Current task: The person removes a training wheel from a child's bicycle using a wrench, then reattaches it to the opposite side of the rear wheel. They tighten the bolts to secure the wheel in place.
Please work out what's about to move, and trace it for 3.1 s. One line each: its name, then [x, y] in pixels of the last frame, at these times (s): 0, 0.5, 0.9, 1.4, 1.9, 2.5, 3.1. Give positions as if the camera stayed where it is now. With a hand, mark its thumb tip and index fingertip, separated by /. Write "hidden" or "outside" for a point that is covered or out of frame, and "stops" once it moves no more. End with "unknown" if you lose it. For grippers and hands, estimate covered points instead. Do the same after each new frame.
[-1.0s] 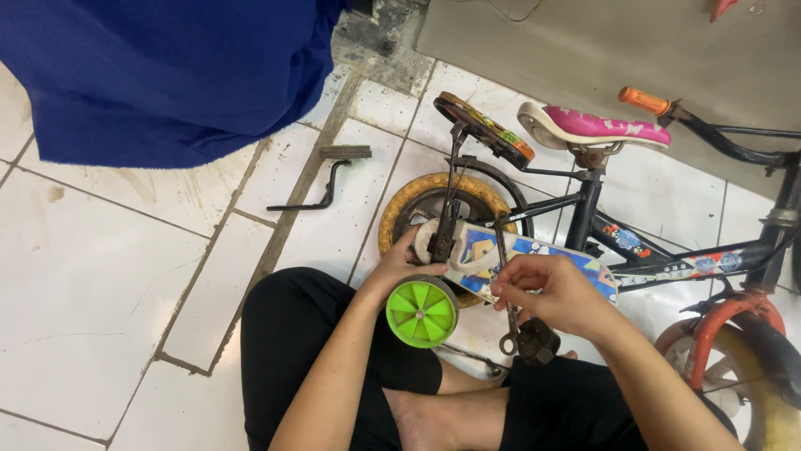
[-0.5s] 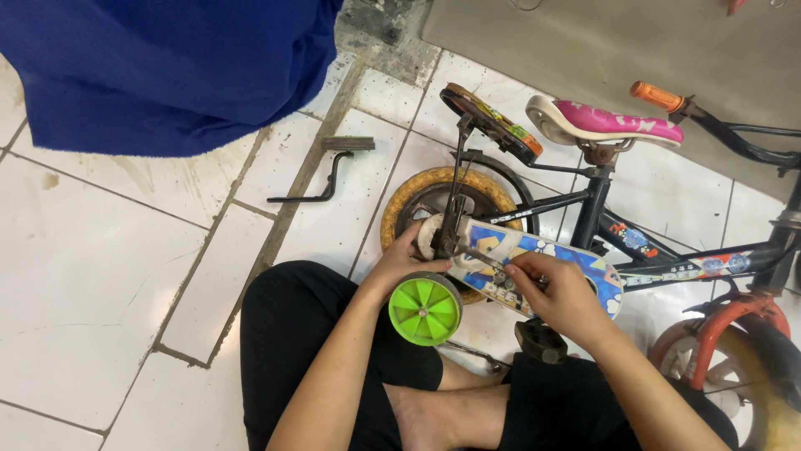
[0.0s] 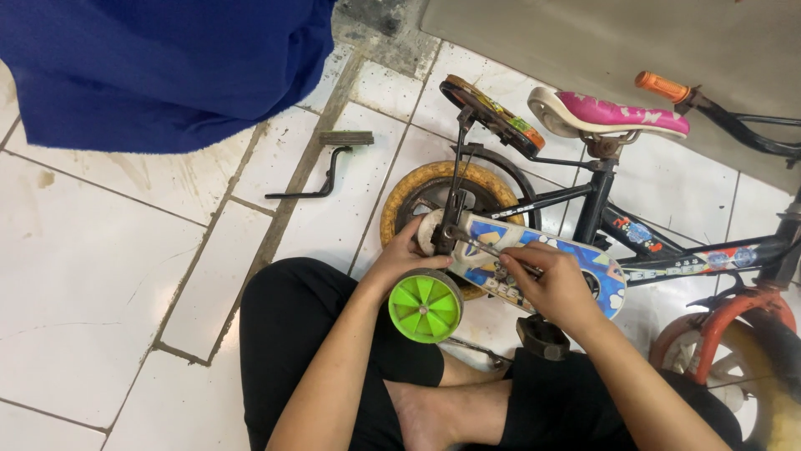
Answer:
metal wrench: [503, 256] [494, 259] [495, 245] [495, 257] [475, 358] [457, 352] [440, 338]
left hand: [458, 264]/[431, 213] [461, 265]/[433, 212] [460, 266]/[430, 212] [460, 263]/[433, 212] [435, 245]/[441, 233] [408, 236]/[412, 217] [423, 238]/[427, 227]
right hand: [503, 263]/[496, 258] [495, 263]/[491, 259] [499, 248]/[499, 249] [500, 264]/[498, 268] [502, 387]/[490, 387] [466, 357]/[465, 354] [459, 339]/[460, 340]

